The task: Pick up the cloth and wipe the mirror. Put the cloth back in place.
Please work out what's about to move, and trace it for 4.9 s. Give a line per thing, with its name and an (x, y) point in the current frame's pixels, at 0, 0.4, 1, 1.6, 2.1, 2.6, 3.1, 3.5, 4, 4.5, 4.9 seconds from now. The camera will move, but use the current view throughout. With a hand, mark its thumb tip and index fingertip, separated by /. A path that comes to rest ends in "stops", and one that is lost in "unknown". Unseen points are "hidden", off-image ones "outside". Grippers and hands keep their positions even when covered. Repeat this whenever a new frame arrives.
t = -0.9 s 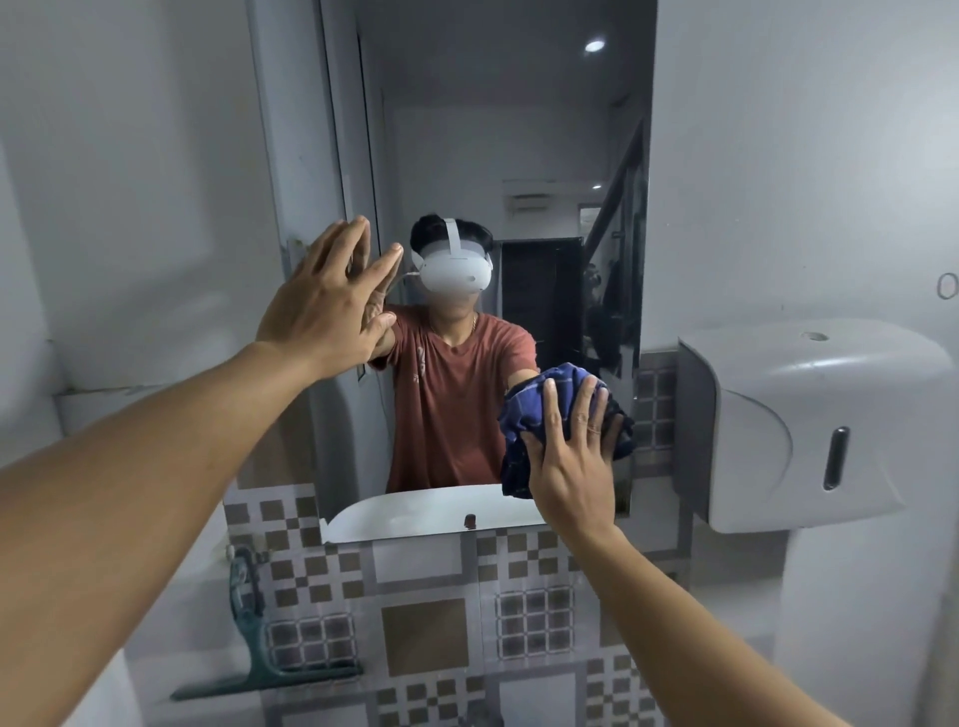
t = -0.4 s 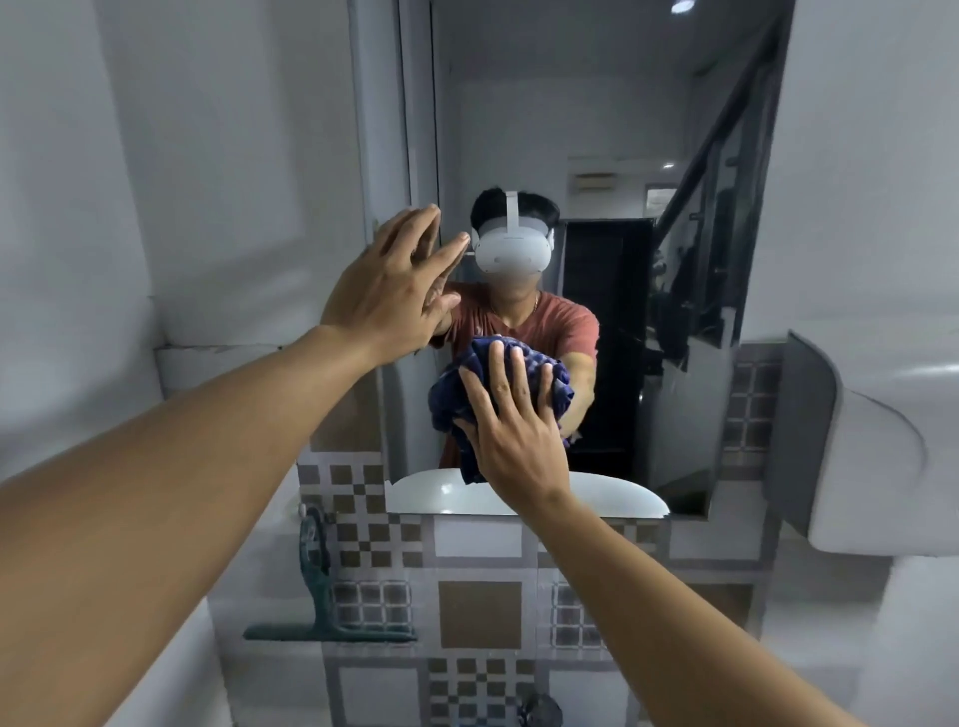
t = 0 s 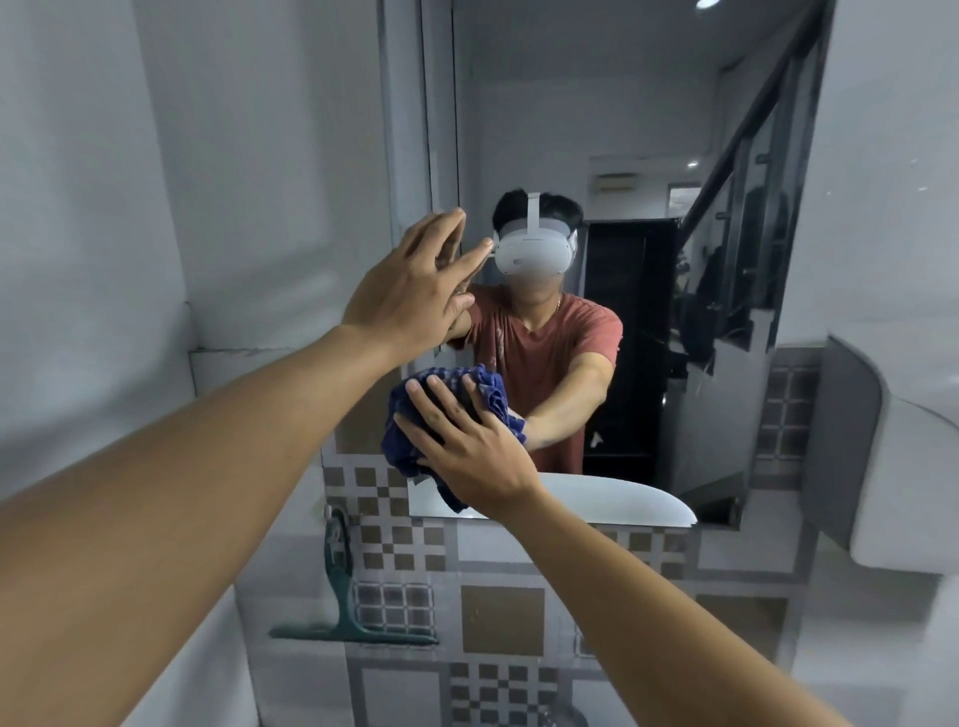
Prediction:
blue plaid cloth: (448, 427) (544, 443) (680, 420) (674, 501) (576, 498) (465, 484) (452, 573) (475, 498) (426, 476) (328, 474) (268, 424)
left hand: (463, 297)/(477, 240) (481, 332)/(481, 267) (482, 372)/(483, 306) (489, 356)/(498, 287) (484, 354)/(489, 288) (481, 356)/(485, 290) (475, 362)/(479, 303) (431, 409)/(445, 396) (398, 393)/(352, 424) (295, 411)/(280, 389) (219, 373)/(241, 364)
right hand: (427, 445)/(409, 405) (519, 465)/(506, 418) (645, 427)/(663, 373) (645, 512)/(668, 460) (556, 523)/(539, 477) (451, 512)/(419, 474) (450, 549)/(431, 525) (499, 448)/(475, 434) (503, 399)/(455, 397) (385, 424)/(373, 392) (320, 376)/(288, 368)

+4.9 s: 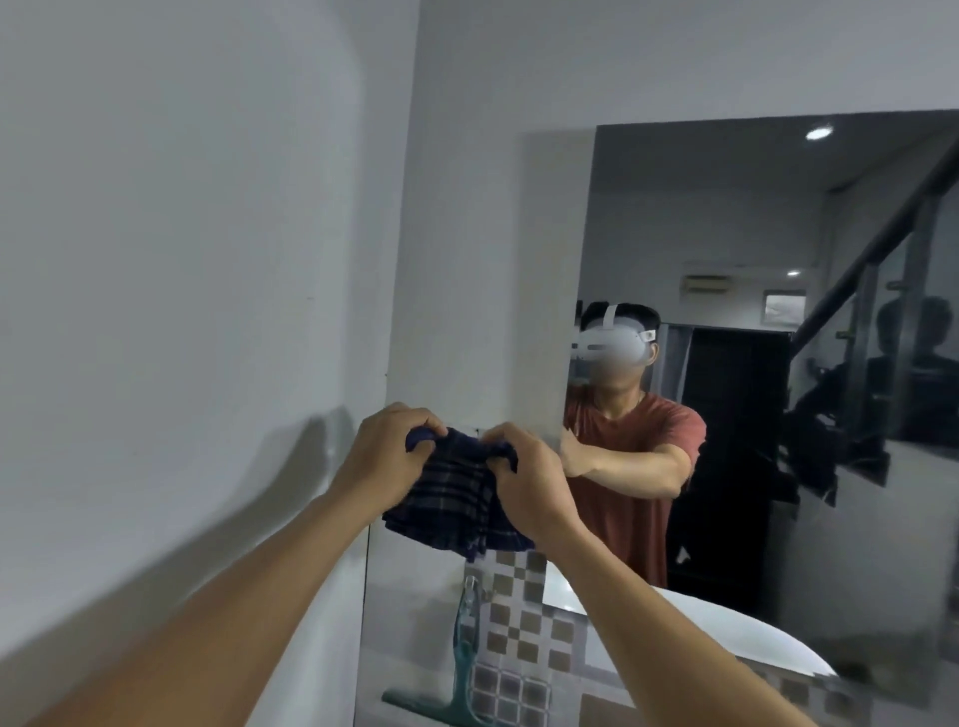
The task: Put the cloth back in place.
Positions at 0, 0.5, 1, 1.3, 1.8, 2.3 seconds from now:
blue plaid cloth: (457, 492) (446, 467) (430, 470) stops
left hand: (425, 442)/(444, 437) (422, 415)/(439, 407) (407, 436)/(416, 424) (416, 435)/(429, 419) (423, 448)/(431, 441) (420, 451)/(427, 425)
right hand: (502, 456)/(479, 446) (485, 447)/(470, 427) (463, 442)/(447, 427) (444, 456)/(439, 440) (456, 450)/(434, 441) (455, 451)/(438, 429)

